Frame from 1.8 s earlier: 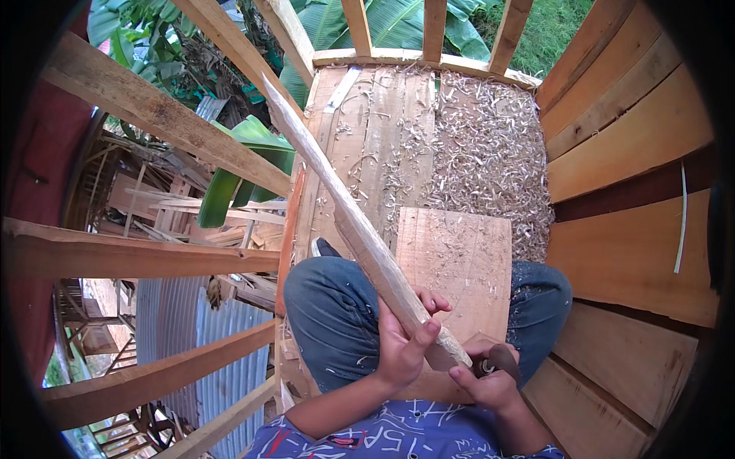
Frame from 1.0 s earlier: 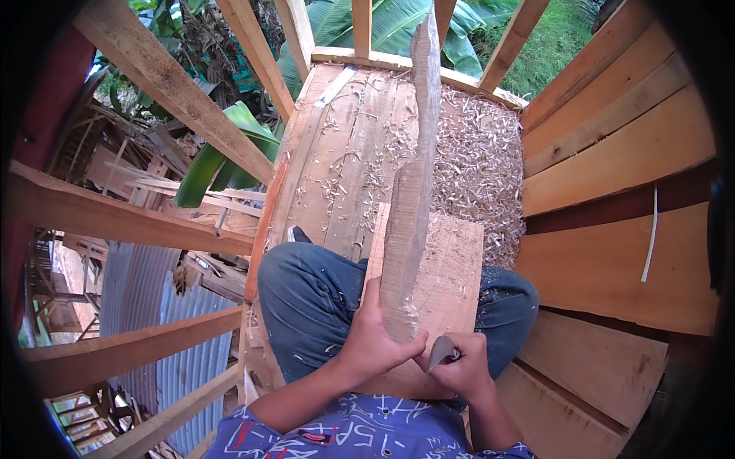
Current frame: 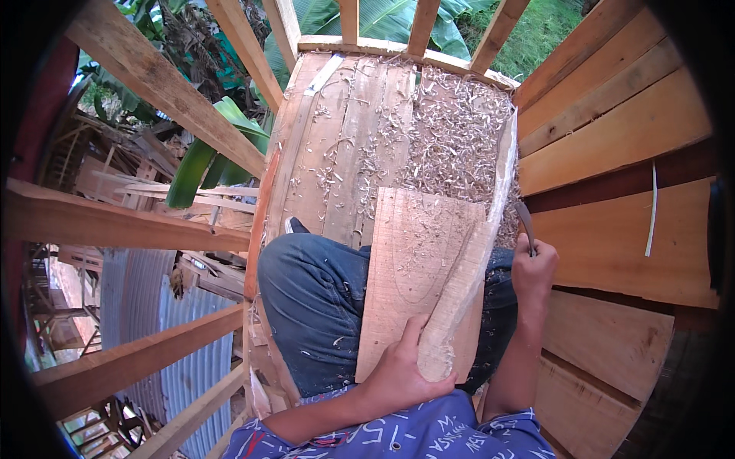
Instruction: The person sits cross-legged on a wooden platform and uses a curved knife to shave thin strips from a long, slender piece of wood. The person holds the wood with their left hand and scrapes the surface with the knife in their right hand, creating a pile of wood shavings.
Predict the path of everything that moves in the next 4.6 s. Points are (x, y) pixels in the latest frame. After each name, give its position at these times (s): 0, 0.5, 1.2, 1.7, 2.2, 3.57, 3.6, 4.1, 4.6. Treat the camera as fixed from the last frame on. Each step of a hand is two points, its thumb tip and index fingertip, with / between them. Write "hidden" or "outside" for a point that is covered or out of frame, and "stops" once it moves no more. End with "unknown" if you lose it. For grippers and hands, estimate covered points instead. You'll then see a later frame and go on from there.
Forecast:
long slender piece of wood: (477, 247) (457, 207) (476, 225) (469, 222) (463, 216) (488, 245) (489, 244) (491, 242) (498, 232)
curved knife: (525, 221) (444, 303) (451, 299) (439, 302) (448, 305) (526, 246) (525, 251) (492, 270) (485, 282)
left hand: (456, 378)/(436, 321) (450, 340)/(421, 276) (456, 357)/(438, 294) (453, 361)/(428, 298) (443, 349)/(418, 288) (435, 376)/(424, 316) (434, 375)/(424, 317) (437, 337)/(439, 305) (434, 336)/(427, 321)
right hand: (518, 239)/(518, 251) (467, 281)/(467, 299) (473, 287)/(474, 301) (467, 298)/(464, 306) (453, 323)/(469, 323) (517, 263)/(499, 277) (516, 266)/(497, 276) (450, 298)/(443, 292) (489, 291)/(489, 302)

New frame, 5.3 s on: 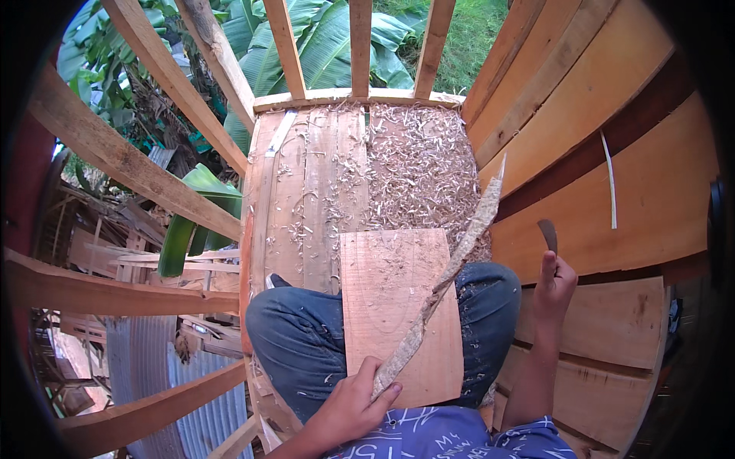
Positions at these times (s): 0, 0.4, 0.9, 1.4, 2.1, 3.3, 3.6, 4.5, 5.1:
long slender piece of wood: (449, 275) (448, 281) (451, 279) (432, 270) (433, 272) (416, 269) (421, 261) (434, 271) (415, 267)
curved knife: (549, 238) (450, 312) (470, 292) (426, 344) (431, 336) (413, 325) (411, 325) (412, 326) (451, 283)
left hand: (395, 386)/(383, 372) (408, 380)/(376, 357) (412, 395)/(421, 390) (413, 365)/(409, 352) (417, 371)/(402, 353) (391, 362)/(395, 342) (396, 367)/(397, 343) (406, 376)/(409, 346) (394, 371)/(397, 350)
right hand: (542, 251)/(538, 274) (408, 345)/(411, 331) (433, 328)/(418, 324) (417, 354)/(436, 351) (419, 351)/(466, 326) (443, 359)/(439, 344) (440, 357)/(439, 340) (447, 360)/(438, 346) (452, 334)/(453, 315)

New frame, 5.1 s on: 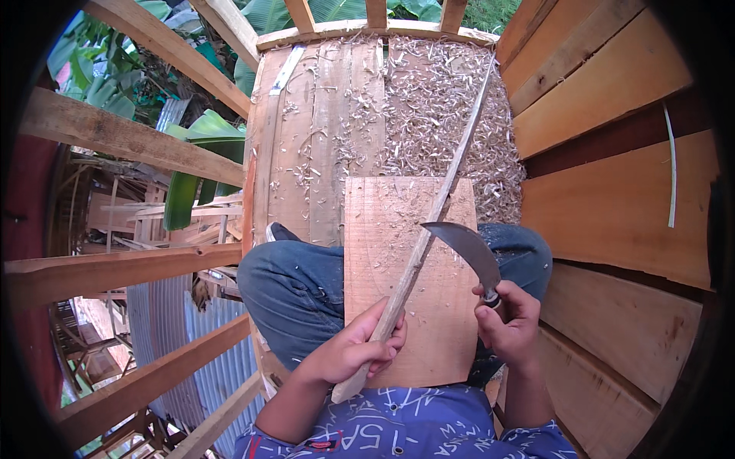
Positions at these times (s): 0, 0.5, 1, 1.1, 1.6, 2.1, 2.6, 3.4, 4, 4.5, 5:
long slender piece of wood: (432, 226) (441, 228) (427, 226) (417, 224) (439, 224) (436, 229) (433, 229) (442, 234) (443, 241) (450, 236) (451, 245)
curved knife: (473, 250) (427, 280) (523, 200) (546, 204) (419, 291) (419, 286) (420, 280) (431, 282) (496, 214) (446, 266) (425, 305)
left hand: (394, 353)/(401, 326) (391, 353)/(403, 325) (377, 362)/(395, 334) (375, 359)/(392, 332) (392, 351)/(407, 322) (387, 355)/(403, 326) (385, 353)/(403, 326) (393, 361)/(409, 330) (384, 370)/(403, 341) (384, 362)/(401, 335) (390, 364)/(405, 344)
right hand: (467, 314)/(472, 290) (463, 325)/(455, 303) (502, 275)/(500, 255) (523, 268)/(522, 248) (456, 330)/(448, 307) (448, 341)/(439, 321) (447, 329)/(439, 312) (458, 336)/(455, 310) (482, 304)/(474, 286) (461, 323)/(460, 299) (443, 321)/(457, 314)

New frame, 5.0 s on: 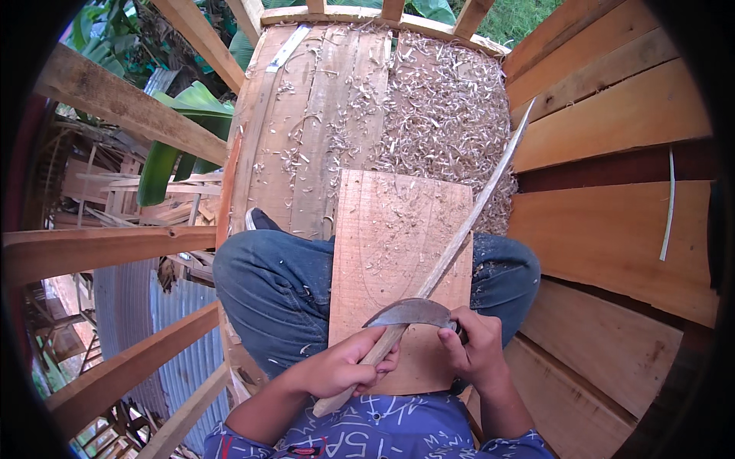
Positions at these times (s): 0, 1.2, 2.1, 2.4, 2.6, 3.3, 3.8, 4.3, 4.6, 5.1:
long slender piece of wood: (451, 252) (454, 275) (483, 305) (464, 287) (466, 294) (461, 289) (464, 263) (455, 237) stops
curved knife: (416, 312) (435, 339) (532, 246) (472, 308) (447, 342) (538, 247) (494, 270) (436, 344) (442, 331) (435, 346)
left hand: (380, 372)/(396, 352) (401, 379)/(406, 364) (410, 393)/(397, 358) (406, 376)/(391, 343) (403, 380)/(389, 349) (402, 379)/(387, 346) (417, 380)/(405, 332) (409, 373)/(388, 337) (421, 380)/(395, 346) (420, 387)/(395, 349)
right hand: (434, 330)/(448, 323) (433, 345)/(469, 342) (524, 284)/(536, 307) (475, 322)/(505, 330) (456, 352)/(491, 356) (533, 280)/(537, 307) (437, 311)/(433, 319) (458, 345)/(473, 354) (473, 309)/(484, 325) (459, 324)/(473, 337)

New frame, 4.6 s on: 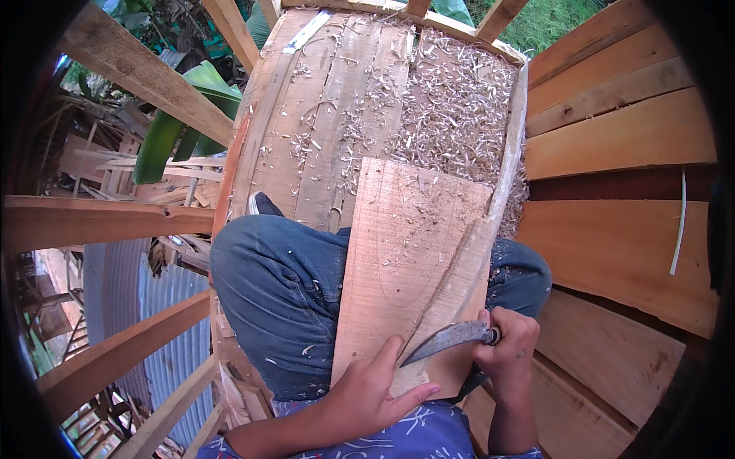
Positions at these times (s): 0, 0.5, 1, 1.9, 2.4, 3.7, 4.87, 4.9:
long slender piece of wood: (478, 241) (477, 242) (447, 230) (403, 151) (378, 160) (524, 198) (494, 201) (487, 199)
curved knife: (452, 336) (445, 352) (483, 308) (501, 182) (495, 169) (445, 322) (522, 199) (512, 207)
left hand: (435, 388)/(406, 351) (433, 395)/(405, 355) (425, 378)/(403, 335) (392, 317)/(367, 268) (372, 295)/(359, 258) (440, 380)/(431, 330) (464, 336)/(449, 295) (465, 335)/(450, 295)
right hand: (486, 314)/(496, 332) (471, 330)/(484, 344) (493, 310)/(505, 324) (490, 207)/(482, 216) (478, 198)/(472, 192) (494, 304)/(498, 319) (527, 236)/(525, 245) (526, 239)/(523, 247)

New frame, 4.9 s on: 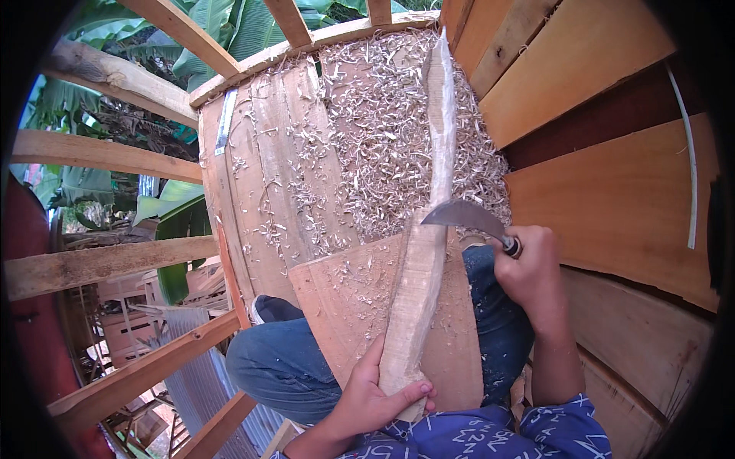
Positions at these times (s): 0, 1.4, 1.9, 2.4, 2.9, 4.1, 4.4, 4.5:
long slender piece of wood: (428, 233) (456, 272) (448, 267) (466, 262) (443, 223) (485, 284) (433, 261) (440, 260)
curved knife: (471, 216) (540, 215) (526, 217) (488, 255) (417, 360) (535, 235) (431, 340) (457, 278)
left hand: (429, 384)/(417, 343) (419, 452)/(407, 395) (420, 443)/(410, 389) (424, 436)/(431, 367) (418, 416)/(404, 350) (426, 456)/(440, 396) (425, 432)/(426, 372) (431, 422)/(429, 360)
right hand: (497, 247)/(500, 252) (547, 253)/(546, 264) (534, 254)/(538, 268) (442, 322)/(419, 288) (430, 382)/(468, 357) (521, 267)/(535, 282) (434, 348)/(487, 328) (453, 298)/(496, 299)

